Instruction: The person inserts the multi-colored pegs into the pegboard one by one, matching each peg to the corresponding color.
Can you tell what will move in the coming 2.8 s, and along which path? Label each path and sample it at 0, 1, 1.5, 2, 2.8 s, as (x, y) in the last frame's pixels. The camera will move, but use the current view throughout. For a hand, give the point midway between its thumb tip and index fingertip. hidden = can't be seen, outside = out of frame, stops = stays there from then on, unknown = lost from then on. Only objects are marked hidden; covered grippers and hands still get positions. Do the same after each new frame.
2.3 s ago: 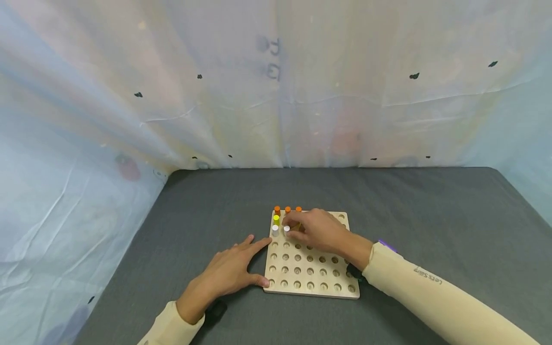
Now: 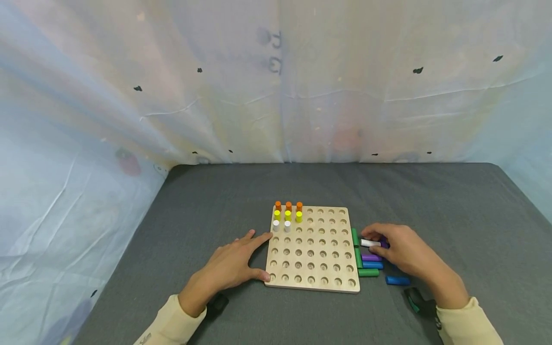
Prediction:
white peg: (370, 243) (367, 234) (367, 233) (356, 226) (311, 220)
right hand: (362, 244) (361, 235) (361, 234) (349, 228) (307, 222)

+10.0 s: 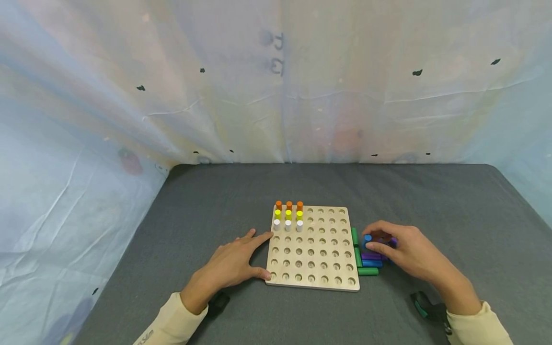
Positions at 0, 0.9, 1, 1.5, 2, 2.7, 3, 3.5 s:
blue peg: (368, 240) (314, 230) (307, 231) (282, 226) (278, 227) (277, 232) stops
right hand: (361, 242) (308, 234) (301, 234) (276, 229) (273, 230) (270, 235) stops

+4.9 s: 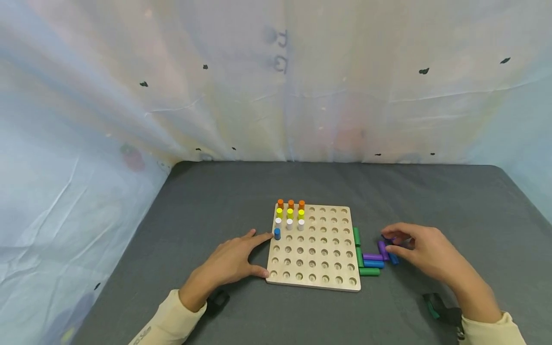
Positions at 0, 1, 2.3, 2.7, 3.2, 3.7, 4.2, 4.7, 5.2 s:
blue peg: (393, 256) (390, 252) (390, 250) (389, 249) (389, 246) (390, 239) (390, 237) (389, 236) (385, 233)
right hand: (380, 243) (382, 255) (383, 255) (384, 255) (384, 251) (386, 243) (385, 243) (384, 241) (380, 236)

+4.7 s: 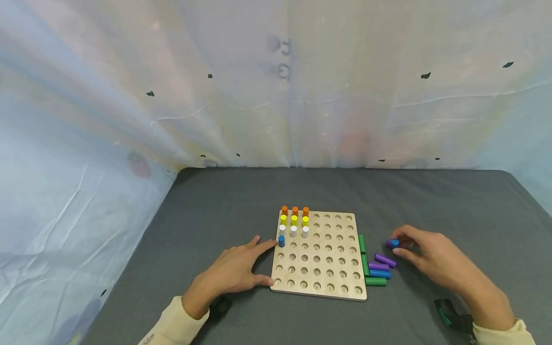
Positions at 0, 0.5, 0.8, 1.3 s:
blue peg: (395, 244) (391, 241) (368, 231) (308, 229)
right hand: (390, 249) (386, 244) (361, 236) (305, 233)

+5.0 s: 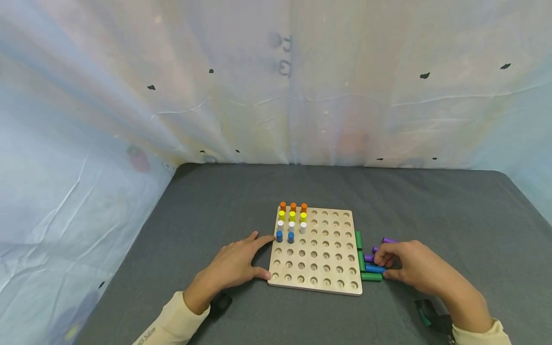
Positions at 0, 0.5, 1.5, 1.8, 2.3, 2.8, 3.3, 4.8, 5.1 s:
blue peg: (375, 269) (380, 264) (380, 264) (380, 257) (379, 251) (377, 249) (374, 242) (307, 231) (303, 234)
right hand: (378, 275) (382, 270) (377, 269) (374, 259) (373, 255) (372, 253) (367, 246) (300, 233) (298, 237)

